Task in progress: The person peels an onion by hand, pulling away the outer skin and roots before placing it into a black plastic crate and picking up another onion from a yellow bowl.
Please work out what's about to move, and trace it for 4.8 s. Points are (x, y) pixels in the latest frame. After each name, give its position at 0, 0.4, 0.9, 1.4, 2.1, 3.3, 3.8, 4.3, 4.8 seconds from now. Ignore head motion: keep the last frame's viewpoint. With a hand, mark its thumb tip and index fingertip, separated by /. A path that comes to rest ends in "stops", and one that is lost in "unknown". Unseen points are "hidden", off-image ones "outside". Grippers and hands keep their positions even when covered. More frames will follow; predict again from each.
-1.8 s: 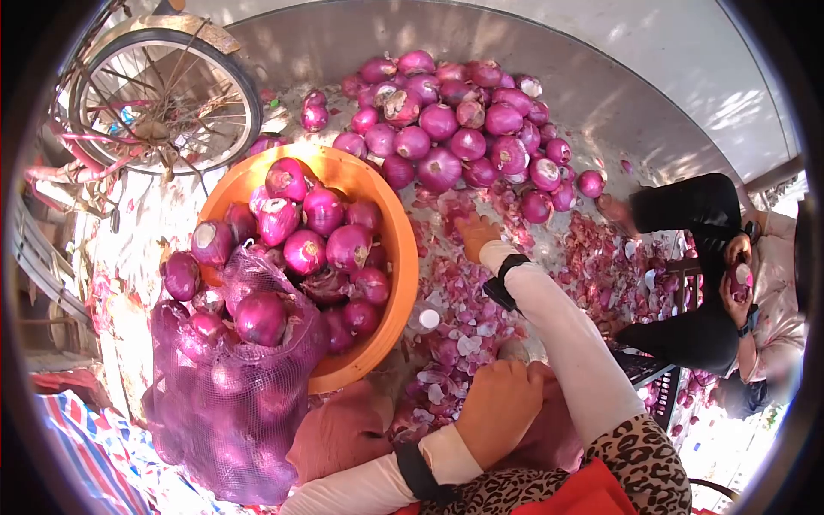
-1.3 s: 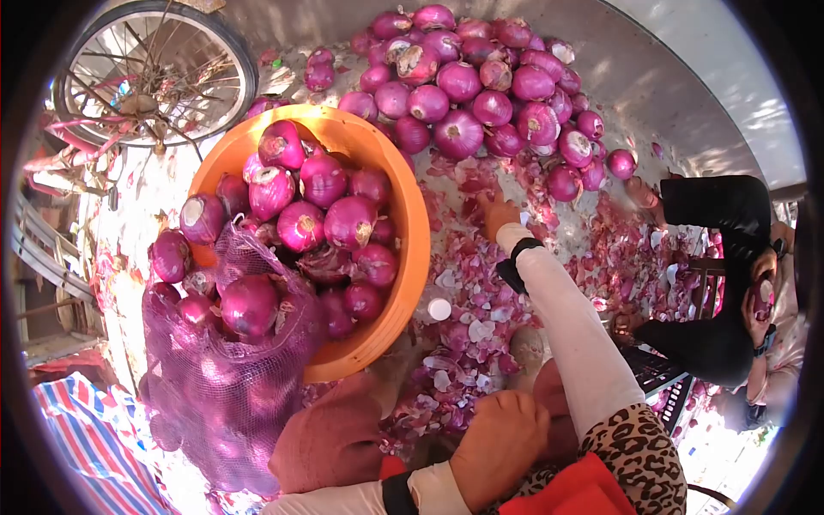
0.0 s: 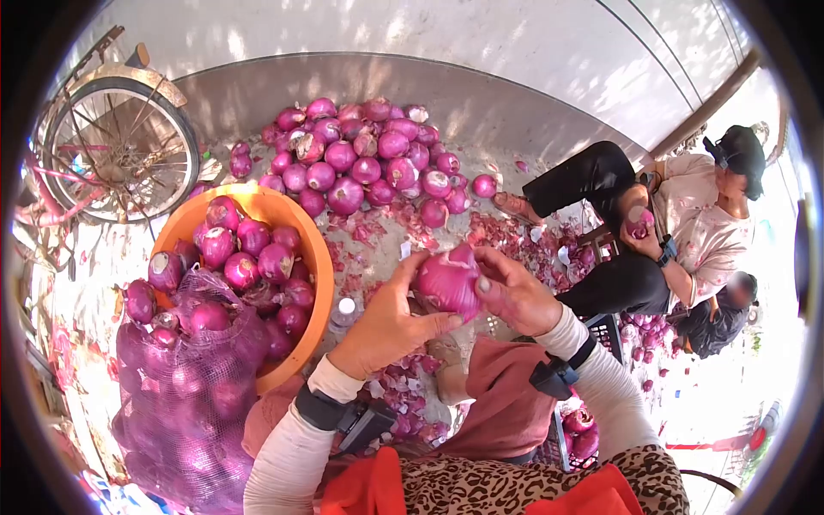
large red onion: (448, 285) (423, 265) (414, 267) (421, 269) (405, 277) (454, 304) (457, 308) (454, 315) (454, 308)
left hand: (460, 314)/(437, 259) (416, 286)/(399, 243) (366, 229)/(403, 231) (360, 227)/(406, 233) (337, 232)/(397, 234) (461, 308)/(444, 268) (467, 319)/(452, 277) (467, 321)/(449, 287) (475, 317)/(447, 283)
right hand: (480, 282)/(459, 252) (457, 261)/(440, 236) (429, 305)/(444, 249) (443, 296)/(456, 265) (460, 277)/(459, 261) (474, 300)/(453, 261) (472, 303)/(452, 273) (462, 295)/(454, 283) (461, 274)/(459, 274)

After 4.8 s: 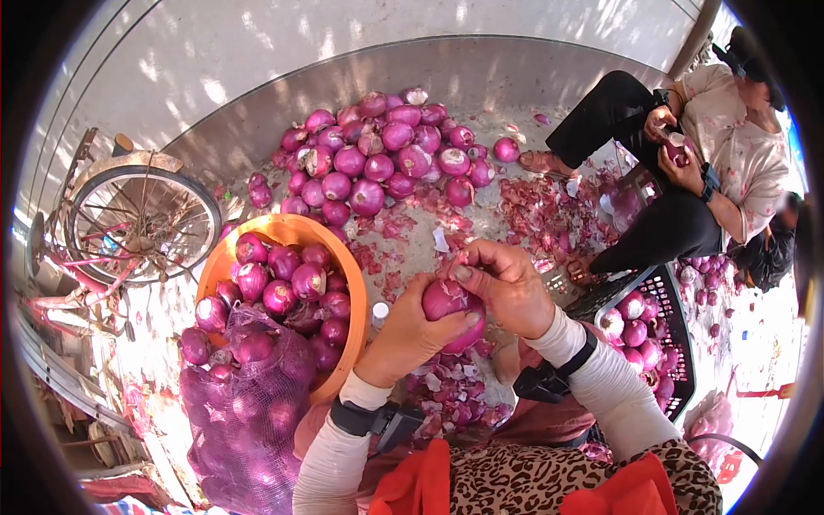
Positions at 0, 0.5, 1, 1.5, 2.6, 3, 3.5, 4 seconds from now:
large red onion: (452, 313) (456, 293) (457, 308) (466, 294) (426, 276) stops
left hand: (478, 318)/(451, 281) (483, 308)/(436, 262) (410, 270)/(458, 264) (442, 266)/(457, 263) (410, 253)/(417, 247) (431, 263)/(410, 254) (454, 283)/(405, 238) (397, 254)/(418, 240)
right hand: (455, 274)/(455, 273) (470, 250)/(460, 255) (473, 259)/(459, 270) (482, 238)/(473, 250) (480, 268)/(466, 237) (483, 267)/(478, 257) (477, 251)/(480, 248) (483, 251)/(481, 247)

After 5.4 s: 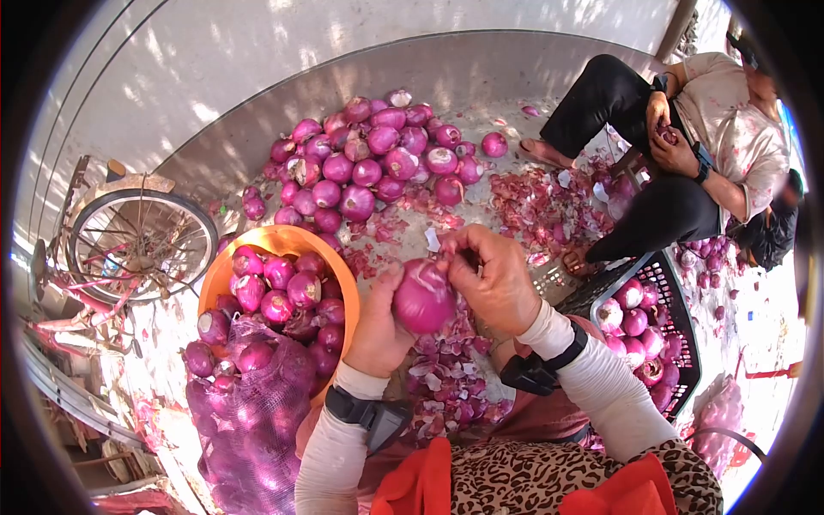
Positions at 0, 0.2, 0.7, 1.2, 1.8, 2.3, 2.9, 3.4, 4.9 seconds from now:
large red onion: (424, 297) (434, 310) (431, 301) (430, 284) (420, 284) (401, 269) (381, 270) (424, 252) (427, 258)
left hand: (390, 262)/(427, 259) (391, 273)/(432, 267) (393, 267)/(429, 258) (416, 267)/(418, 253) (377, 255)/(420, 247) (411, 269)/(376, 241) (330, 259)/(367, 239) (383, 267)/(381, 246) (392, 272)/(383, 263)
right hand: (448, 259)/(451, 250) (458, 245)/(457, 238) (442, 264)/(434, 262) (464, 224)/(445, 241) (435, 256)/(414, 269) (466, 209)/(454, 222) (445, 264)/(439, 223) (452, 238)/(441, 228) (429, 295)/(438, 221)

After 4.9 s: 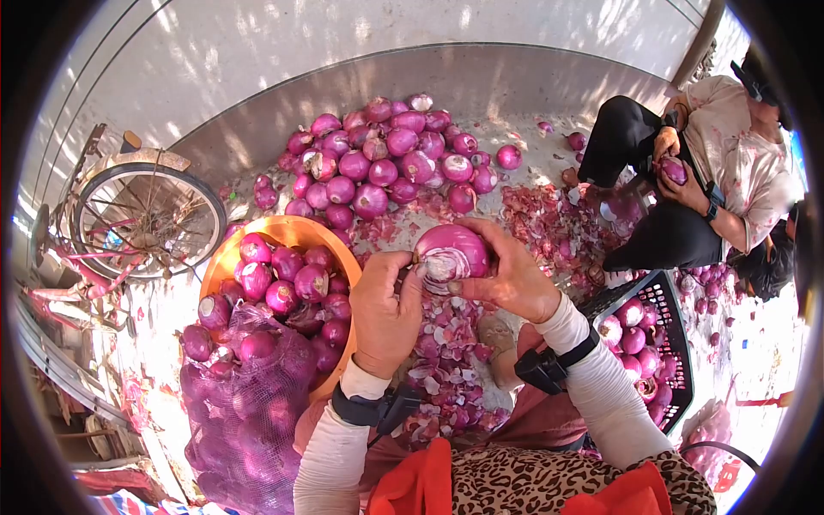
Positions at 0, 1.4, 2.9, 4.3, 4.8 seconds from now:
large red onion: (452, 257) (442, 257) (456, 263) (461, 272) (455, 274)
left hand: (417, 268)/(409, 258) (406, 255)/(402, 256) (463, 297)/(418, 232) (445, 272)/(430, 245) (480, 301)/(427, 240)
right hand: (452, 293)/(463, 223) (448, 277)/(456, 222) (479, 234)/(457, 228) (493, 226)/(459, 236) (480, 234)/(452, 238)

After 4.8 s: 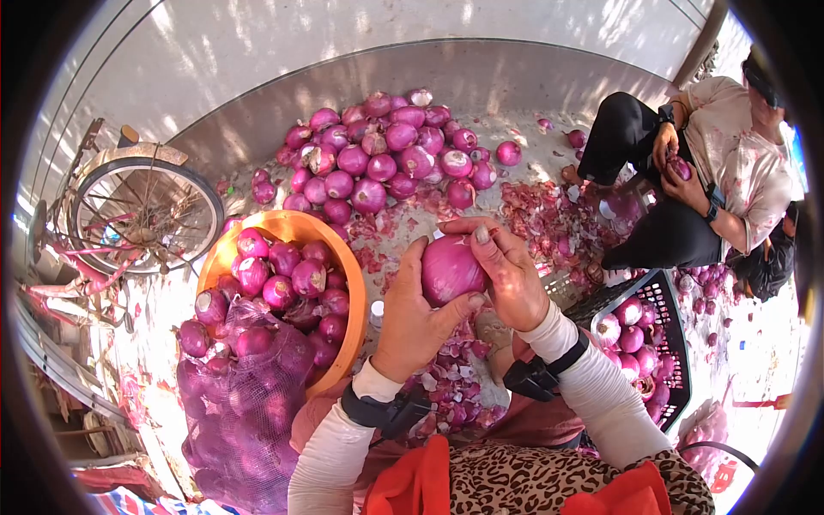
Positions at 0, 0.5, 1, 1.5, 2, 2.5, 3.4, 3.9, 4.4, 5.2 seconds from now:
large red onion: (455, 270) (453, 273) (452, 285) (469, 260) (456, 270) (539, 282) (672, 334) (655, 371) (654, 337) (654, 337)
left hand: (480, 298)/(427, 235) (411, 252)/(427, 242) (406, 250)/(445, 247) (494, 292)/(453, 243) (455, 261)/(448, 245) (467, 258)/(474, 260) (499, 296)/(491, 291) (502, 303)/(493, 297) (494, 307)/(486, 299) (480, 306)/(471, 297)
right hand: (481, 229)/(452, 233) (496, 225)/(458, 229) (503, 215)/(459, 223) (500, 208)/(468, 221) (459, 254)/(462, 229) (550, 261)/(537, 244) (672, 314)/(682, 309) (644, 372)/(647, 368) (591, 347)/(594, 342) (577, 349)/(582, 344)

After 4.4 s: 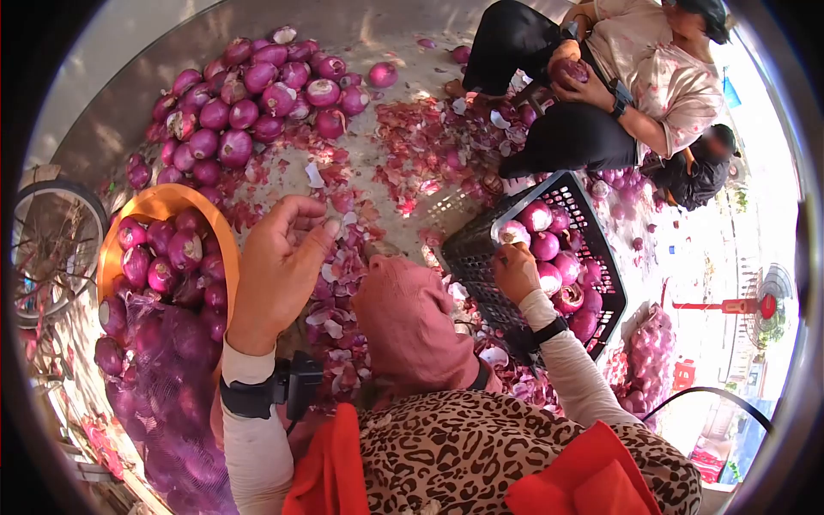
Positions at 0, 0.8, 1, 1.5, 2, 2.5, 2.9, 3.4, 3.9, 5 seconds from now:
left hand: (334, 224)/(327, 217) (316, 227)/(307, 218) (308, 226)/(300, 222) (264, 222)/(259, 220) (241, 258)/(235, 254) (223, 266)/(218, 260) (245, 264)/(239, 255) (241, 279)/(234, 271) (250, 271)/(242, 264) (291, 291)/(281, 282)

